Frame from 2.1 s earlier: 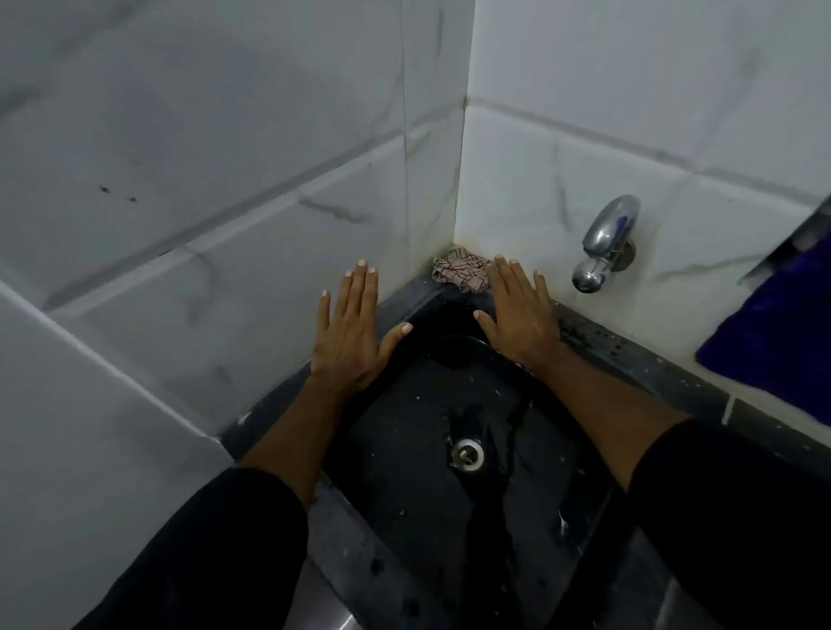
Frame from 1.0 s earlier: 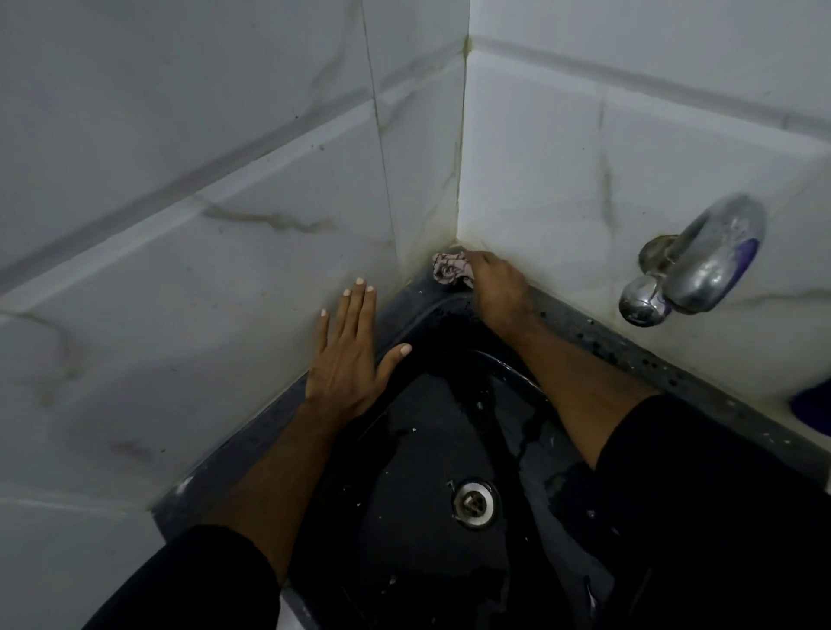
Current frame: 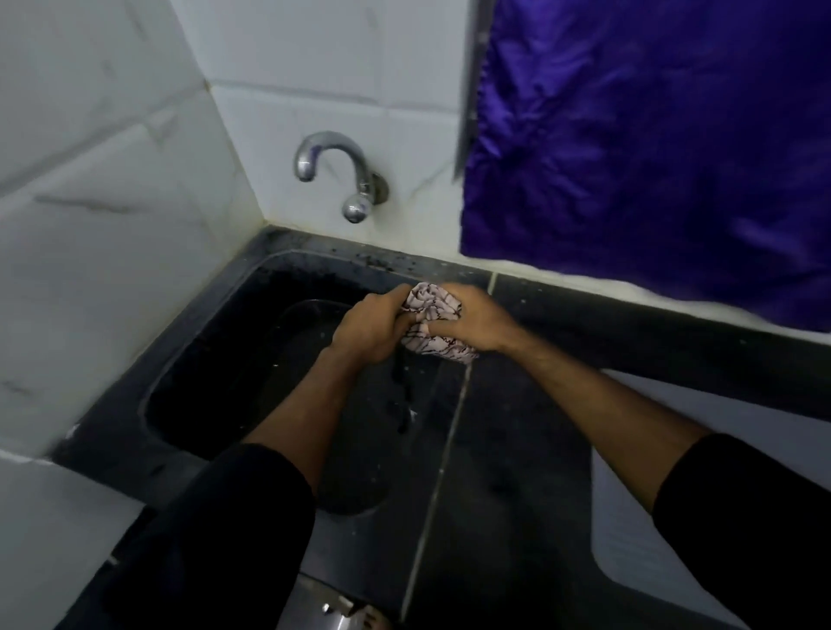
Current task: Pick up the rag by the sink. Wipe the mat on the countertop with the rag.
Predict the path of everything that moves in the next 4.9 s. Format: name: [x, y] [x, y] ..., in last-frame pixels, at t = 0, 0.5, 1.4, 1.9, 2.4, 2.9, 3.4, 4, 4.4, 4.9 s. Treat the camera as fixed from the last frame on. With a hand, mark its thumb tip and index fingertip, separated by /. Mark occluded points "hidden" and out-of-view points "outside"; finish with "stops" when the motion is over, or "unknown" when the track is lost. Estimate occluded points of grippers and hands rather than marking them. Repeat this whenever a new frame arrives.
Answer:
patterned beige rag: [434, 321] [757, 407] outside outside outside outside outside outside outside [830, 451]
left hand: [417, 311]/[414, 296] [715, 393]/[687, 368] [817, 611]/[784, 524] [814, 564]/[763, 477] [811, 562]/[759, 476] [808, 562]/[758, 476] [810, 567]/[757, 477] [818, 570]/[758, 476] [817, 572]/[758, 476] [806, 574]/[754, 477]
right hand: [425, 331]/[423, 306] [738, 404]/[737, 387] outside outside/[826, 450] outside outside/[827, 433] outside outside/[801, 420] outside [812, 445]/[807, 428]

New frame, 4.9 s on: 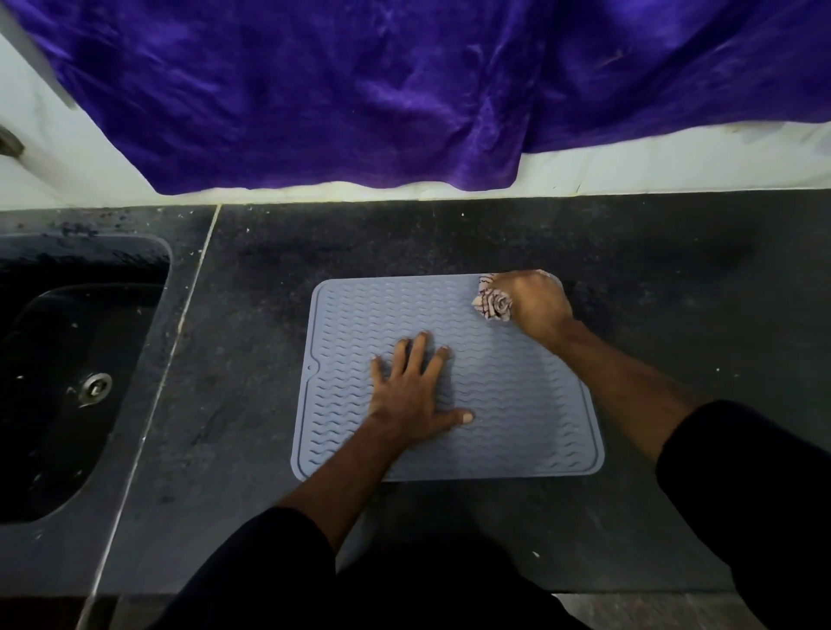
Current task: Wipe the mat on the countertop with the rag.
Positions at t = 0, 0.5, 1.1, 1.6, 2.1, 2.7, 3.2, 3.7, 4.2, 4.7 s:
patterned beige rag: [497, 299] [466, 301] [448, 304] [459, 301] [425, 296] [416, 305] [415, 304] [402, 297] [388, 297] [372, 306]
right hand: [492, 298]/[494, 283] [474, 309]/[452, 283] [458, 306]/[433, 284] [468, 303]/[449, 277] [435, 301]/[413, 269] [416, 301]/[403, 282] [429, 299]/[416, 286] [420, 294]/[405, 277] [398, 302]/[375, 272] [386, 303]/[357, 283]

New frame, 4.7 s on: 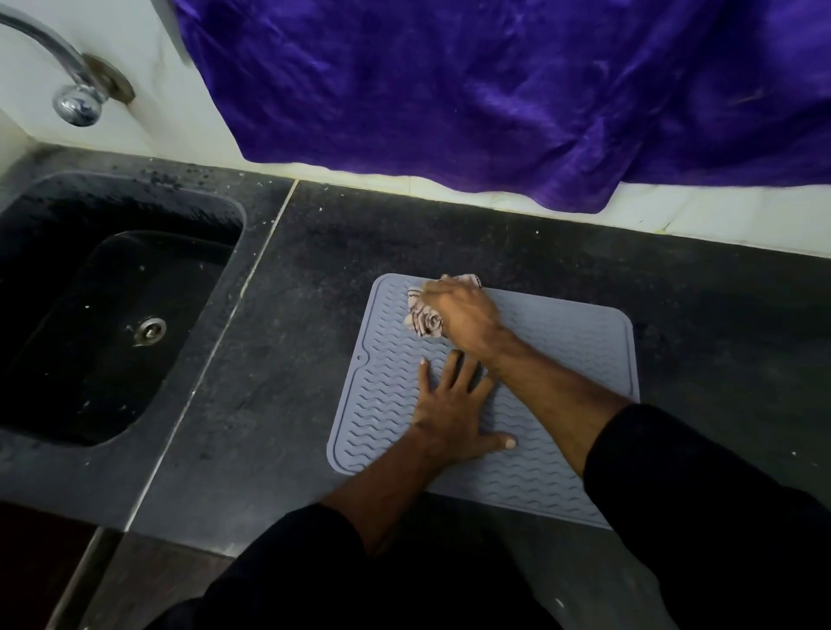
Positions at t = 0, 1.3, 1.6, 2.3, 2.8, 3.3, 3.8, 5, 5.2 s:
patterned beige rag: [431, 309] [395, 304] [393, 303] [385, 297] [403, 304] [441, 312] [383, 330] [411, 336] [423, 342]
left hand: [516, 440]/[499, 360] [463, 438]/[444, 349] [463, 438]/[443, 350] [463, 438]/[444, 349] [463, 438]/[444, 349] [463, 440]/[443, 349] [447, 444]/[420, 359] stops
right hand: [447, 309]/[421, 283] [407, 297]/[397, 287] [402, 304]/[381, 279] [397, 301]/[377, 276] [408, 305]/[388, 281] [449, 317]/[430, 286] [378, 321]/[373, 300] [426, 337]/[415, 317] [439, 348]/[420, 319]

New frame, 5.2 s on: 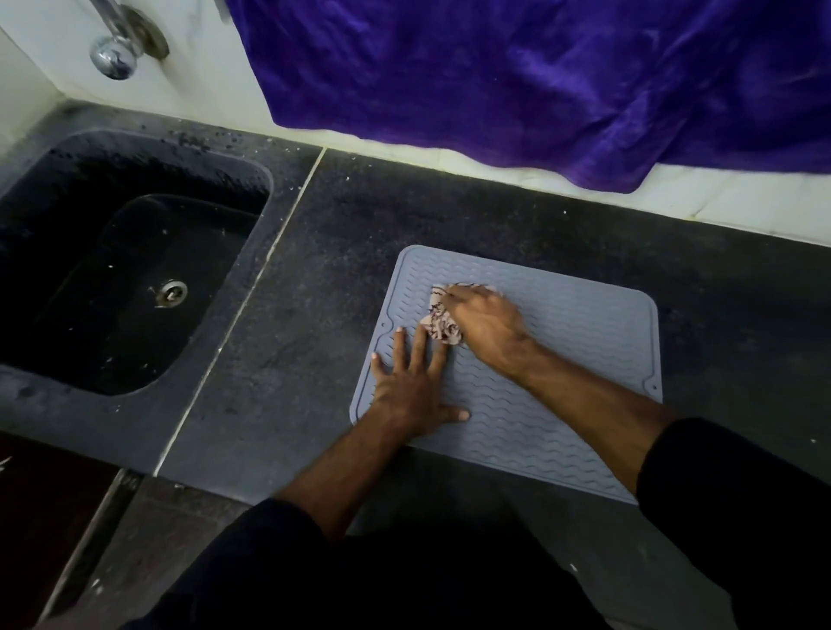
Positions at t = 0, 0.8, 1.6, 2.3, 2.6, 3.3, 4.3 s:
patterned beige rag: [448, 313] [453, 315] [475, 313] [497, 317] [500, 323] [532, 330] [558, 317]
right hand: [464, 319]/[445, 290] [466, 329]/[451, 287] [486, 328]/[474, 284] [508, 333]/[493, 290] [511, 338]/[494, 299] [539, 342]/[533, 305] [556, 327]/[559, 298]

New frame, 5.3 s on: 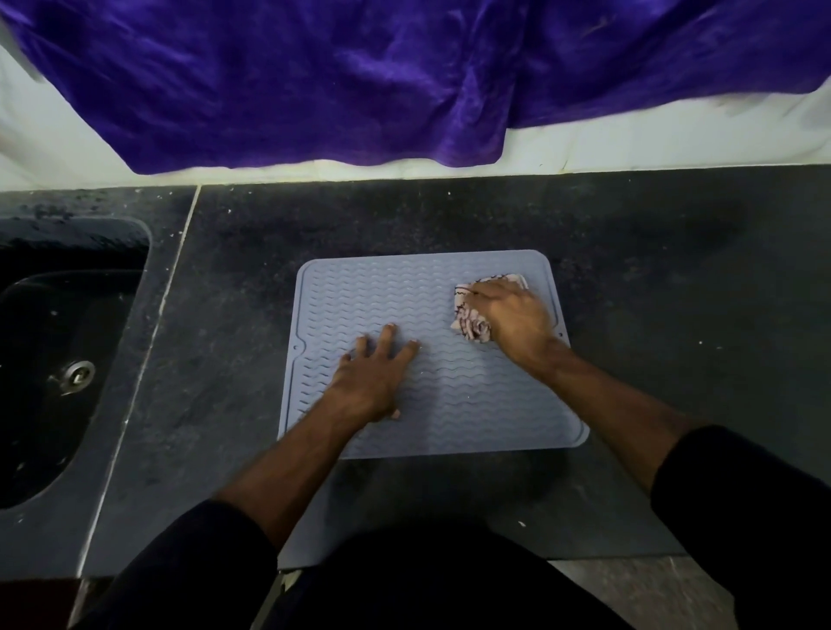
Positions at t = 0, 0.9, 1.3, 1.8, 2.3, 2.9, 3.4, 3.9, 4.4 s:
patterned beige rag: [478, 308] [513, 311] [496, 320] [464, 336] [455, 340] [515, 341] [517, 339] [487, 338] [493, 341]
right hand: [492, 317]/[469, 290] [521, 326]/[504, 295] [500, 329]/[491, 301] [478, 349]/[452, 317] [467, 350]/[444, 322] [514, 353]/[514, 322] [516, 348]/[519, 321] [496, 359]/[485, 321] [507, 359]/[484, 325]

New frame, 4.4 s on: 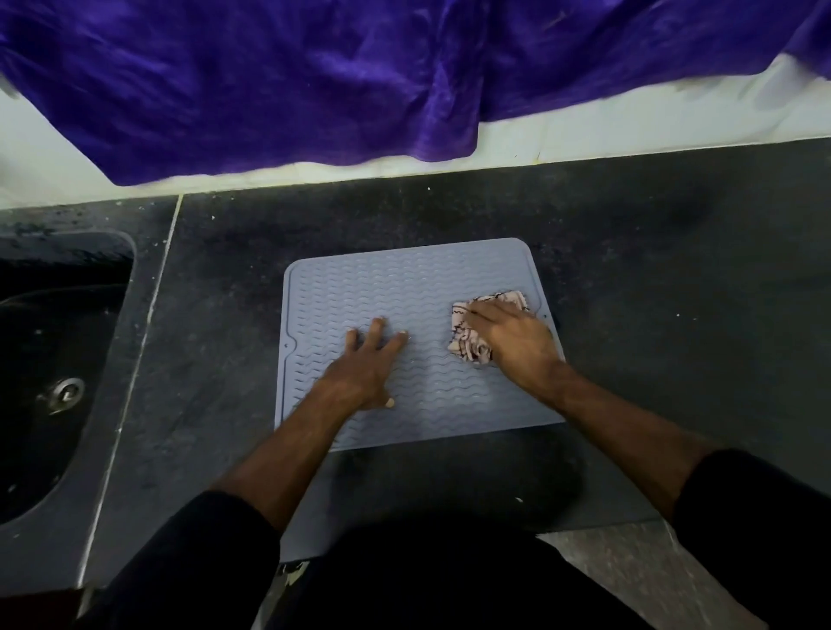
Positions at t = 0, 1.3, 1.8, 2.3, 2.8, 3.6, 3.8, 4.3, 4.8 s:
patterned beige rag: [479, 326] [448, 335] [414, 338] [407, 336] [404, 334] [390, 343] [378, 337] [374, 341] [364, 343]
left hand: [386, 403]/[401, 330] [387, 395]/[380, 351] [384, 399]/[379, 353] [382, 398]/[378, 351] [379, 404]/[367, 355] [370, 408]/[359, 358] stops
right hand: [494, 342]/[470, 311] [464, 342]/[449, 313] [425, 336]/[410, 311] [420, 339]/[401, 311] [419, 341]/[401, 312] [391, 344]/[373, 321] [393, 344]/[367, 310] [386, 349]/[361, 316] [375, 349]/[352, 321]

